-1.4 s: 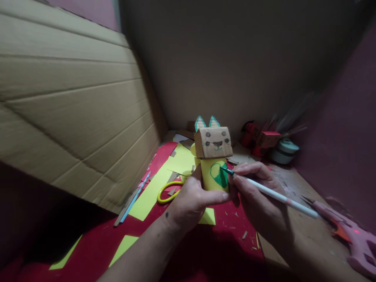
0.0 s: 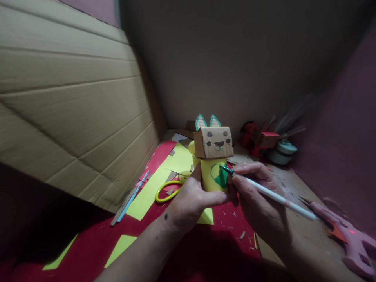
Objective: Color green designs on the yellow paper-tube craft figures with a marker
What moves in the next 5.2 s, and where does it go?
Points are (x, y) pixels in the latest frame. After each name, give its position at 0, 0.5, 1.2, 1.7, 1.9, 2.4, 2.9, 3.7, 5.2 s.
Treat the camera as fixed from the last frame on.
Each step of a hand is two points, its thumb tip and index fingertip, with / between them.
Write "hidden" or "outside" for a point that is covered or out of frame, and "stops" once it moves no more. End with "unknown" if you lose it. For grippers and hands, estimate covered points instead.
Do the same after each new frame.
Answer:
left hand: (237, 199)/(232, 176) (238, 199)/(233, 175) (237, 201)/(233, 176) (236, 199)/(234, 178) (236, 199)/(235, 173) (239, 199)/(233, 171) (242, 200)/(235, 171) (239, 199)/(235, 168) (235, 198)/(230, 166)

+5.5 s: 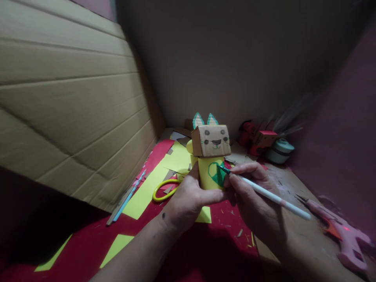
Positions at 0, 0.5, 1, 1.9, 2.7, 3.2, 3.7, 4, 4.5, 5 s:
right hand: (232, 175)/(234, 176) (232, 175)/(235, 176) (229, 174)/(231, 174) (229, 179)/(230, 178) (230, 177)/(233, 177) (229, 177)/(232, 176) (230, 178)/(233, 178) (232, 179)/(235, 180) stops

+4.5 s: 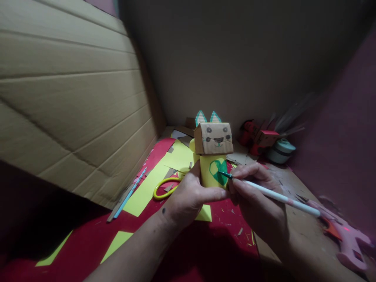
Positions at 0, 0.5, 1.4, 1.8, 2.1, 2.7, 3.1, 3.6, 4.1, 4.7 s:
white marker with green tip: (271, 193) (271, 193) (264, 190) (264, 190) (263, 190) (270, 192) (269, 192) (269, 194) (267, 197) (293, 199)
left hand: (235, 198)/(230, 164) (235, 197)/(231, 165) (240, 192)/(232, 169) (240, 195)/(231, 168) (237, 195)/(230, 165) (235, 198)/(230, 165) (234, 197)/(229, 165) (233, 197)/(228, 163) (234, 195)/(229, 159) (236, 195)/(226, 162)
right hand: (234, 181)/(238, 182) (233, 180)/(238, 181) (230, 175)/(233, 174) (230, 175)/(233, 174) (232, 173)/(234, 173) (232, 179)/(236, 182) (232, 179)/(236, 182) (231, 181)/(235, 181) (229, 185)/(235, 186) (234, 182)/(237, 180)

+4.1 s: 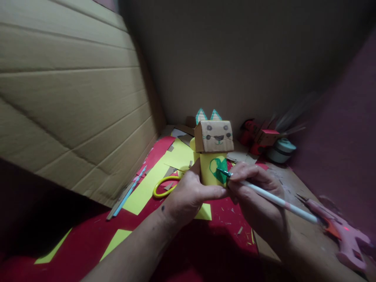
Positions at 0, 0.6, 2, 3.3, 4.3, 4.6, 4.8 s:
white marker with green tip: (268, 196) (294, 199) (289, 201) (291, 201) (286, 204) stops
left hand: (234, 194)/(230, 157) (236, 194)/(226, 160) (240, 193)/(234, 163) stops

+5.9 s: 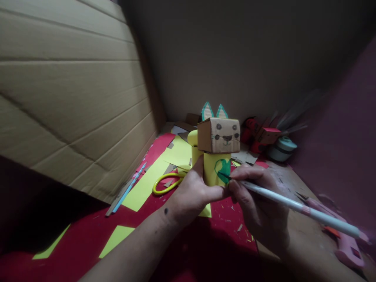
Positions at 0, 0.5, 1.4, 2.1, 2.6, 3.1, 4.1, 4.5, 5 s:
white marker with green tip: (290, 204) (289, 203) (286, 202) (289, 202) (285, 201) (282, 201) (284, 202) stops
left hand: (237, 194)/(233, 166) (237, 193)/(232, 161) (240, 193)/(233, 161) (239, 195)/(234, 164) (239, 193)/(234, 166) (244, 193)/(234, 162) stops

